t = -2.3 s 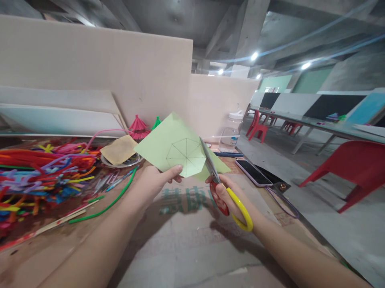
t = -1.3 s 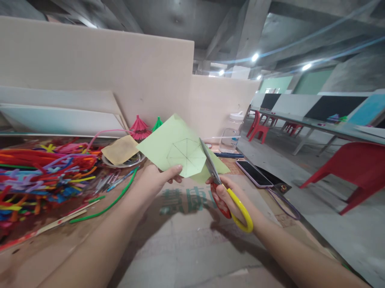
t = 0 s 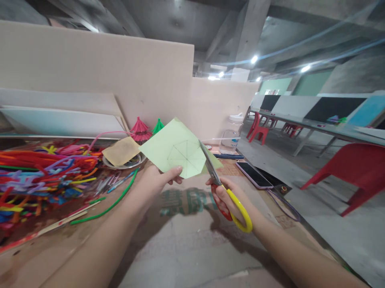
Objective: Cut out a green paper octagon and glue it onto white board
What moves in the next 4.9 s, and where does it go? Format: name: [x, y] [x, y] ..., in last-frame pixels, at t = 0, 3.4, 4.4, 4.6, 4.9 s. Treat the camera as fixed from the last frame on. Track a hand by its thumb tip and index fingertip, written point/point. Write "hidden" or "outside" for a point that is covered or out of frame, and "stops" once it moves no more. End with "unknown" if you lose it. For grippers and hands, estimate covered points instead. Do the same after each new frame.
light green paper sheet with drawn octagon: [177, 150] [179, 134] [177, 139] stops
scissors with yellow and red handles: [220, 188] [204, 171] stops
left hand: [183, 167]/[180, 172] [176, 140]/[174, 140] [181, 152]/[179, 160] [181, 152]/[180, 157] [180, 154]/[178, 162]
right hand: [213, 186]/[207, 185] [203, 173]/[194, 172] stops

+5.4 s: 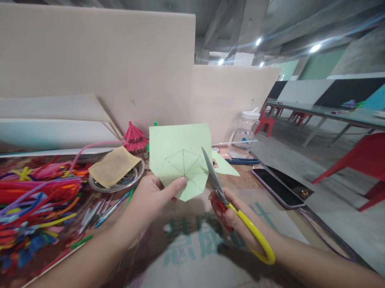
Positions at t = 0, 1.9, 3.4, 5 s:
left hand: [189, 179]/[188, 180] [187, 178]/[181, 187] [187, 178]/[181, 188] [182, 170]/[181, 180]

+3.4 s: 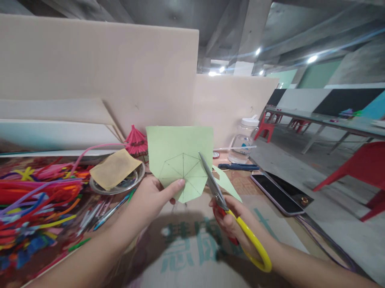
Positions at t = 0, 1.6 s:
left hand: [188, 182]/[181, 192] [183, 174]/[182, 184]

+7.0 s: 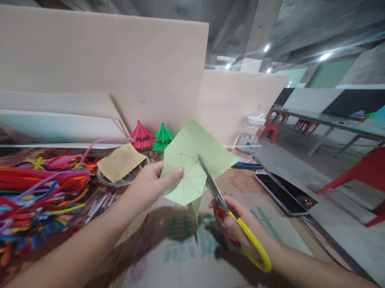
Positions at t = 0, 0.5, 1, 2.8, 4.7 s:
light green paper sheet with drawn octagon: [194, 160] [193, 160] [192, 160] [200, 193] [207, 204]
scissors with yellow and red handles: [227, 212] [226, 212] [226, 212] [252, 276] hidden
left hand: [187, 170]/[181, 177] [186, 169]/[182, 176] [186, 170]/[183, 177] [167, 211]/[166, 210] [181, 217]/[175, 220]
right hand: [225, 221]/[211, 210] [225, 221]/[210, 210] [225, 221]/[209, 209] outside/[223, 251] unknown

